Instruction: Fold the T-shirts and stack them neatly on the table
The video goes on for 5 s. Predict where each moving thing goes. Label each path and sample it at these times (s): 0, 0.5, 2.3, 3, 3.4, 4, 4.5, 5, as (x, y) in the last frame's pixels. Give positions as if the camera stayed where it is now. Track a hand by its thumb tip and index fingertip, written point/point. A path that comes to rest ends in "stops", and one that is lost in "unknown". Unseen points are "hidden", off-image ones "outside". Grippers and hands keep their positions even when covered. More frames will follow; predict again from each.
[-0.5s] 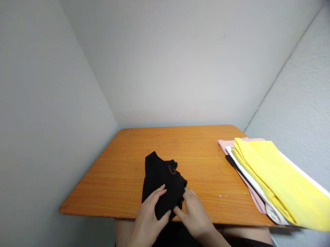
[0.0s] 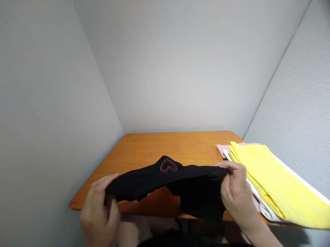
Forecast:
black T-shirt with heart print: (173, 180) hidden (176, 180) (149, 185) (148, 183) (155, 179) (159, 174) (163, 173)

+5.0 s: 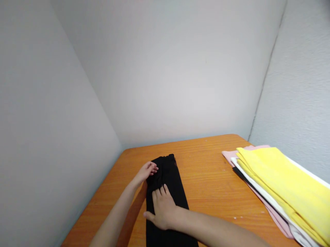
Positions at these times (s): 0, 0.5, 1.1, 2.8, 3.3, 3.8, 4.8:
black T-shirt with heart print: (167, 196) (169, 203) (175, 221) (301, 207) (238, 171) (177, 137) (123, 160)
stack of yellow, white and black T-shirts: (286, 191) (286, 191) (286, 191) (286, 191) (204, 139) (150, 105) (125, 143)
left hand: (156, 164)/(157, 167) (161, 182)/(163, 172) outside/(165, 246) (295, 201)/(279, 190) unknown
right hand: (143, 213)/(152, 190) outside/(148, 237) outside unknown

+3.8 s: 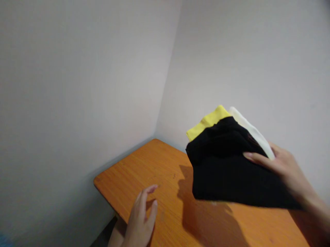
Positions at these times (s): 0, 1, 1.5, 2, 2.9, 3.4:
black T-shirt with heart print: (235, 168) (159, 149) (141, 144) stops
pink T-shirt: hidden hidden (202, 143) outside outside outside
stack of yellow, white and black T-shirts: (222, 120) (167, 136) (152, 140) stops
left hand: (153, 202)/(154, 189) (135, 192)/(136, 187) (135, 190)/(136, 186) (165, 196)/(163, 189) outside (201, 226)/(199, 224)

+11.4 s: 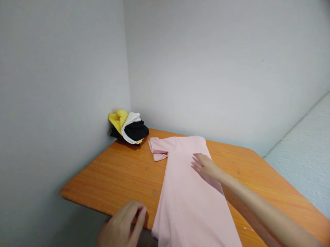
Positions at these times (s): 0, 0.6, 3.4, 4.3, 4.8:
pink T-shirt: (191, 192) (192, 184) (196, 199) stops
left hand: (146, 212)/(147, 212) (177, 158)/(174, 153) (132, 244)/(134, 239) unknown
right hand: (193, 163)/(192, 156) (202, 158)/(205, 150) outside unknown

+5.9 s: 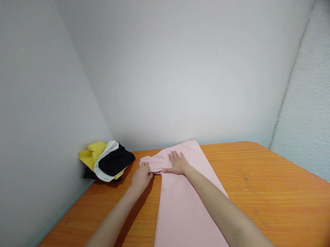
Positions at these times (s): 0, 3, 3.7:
pink T-shirt: (186, 196) (210, 238) (195, 203)
right hand: (163, 169)/(169, 154) (315, 235)/(269, 235) (246, 239)/(256, 240)

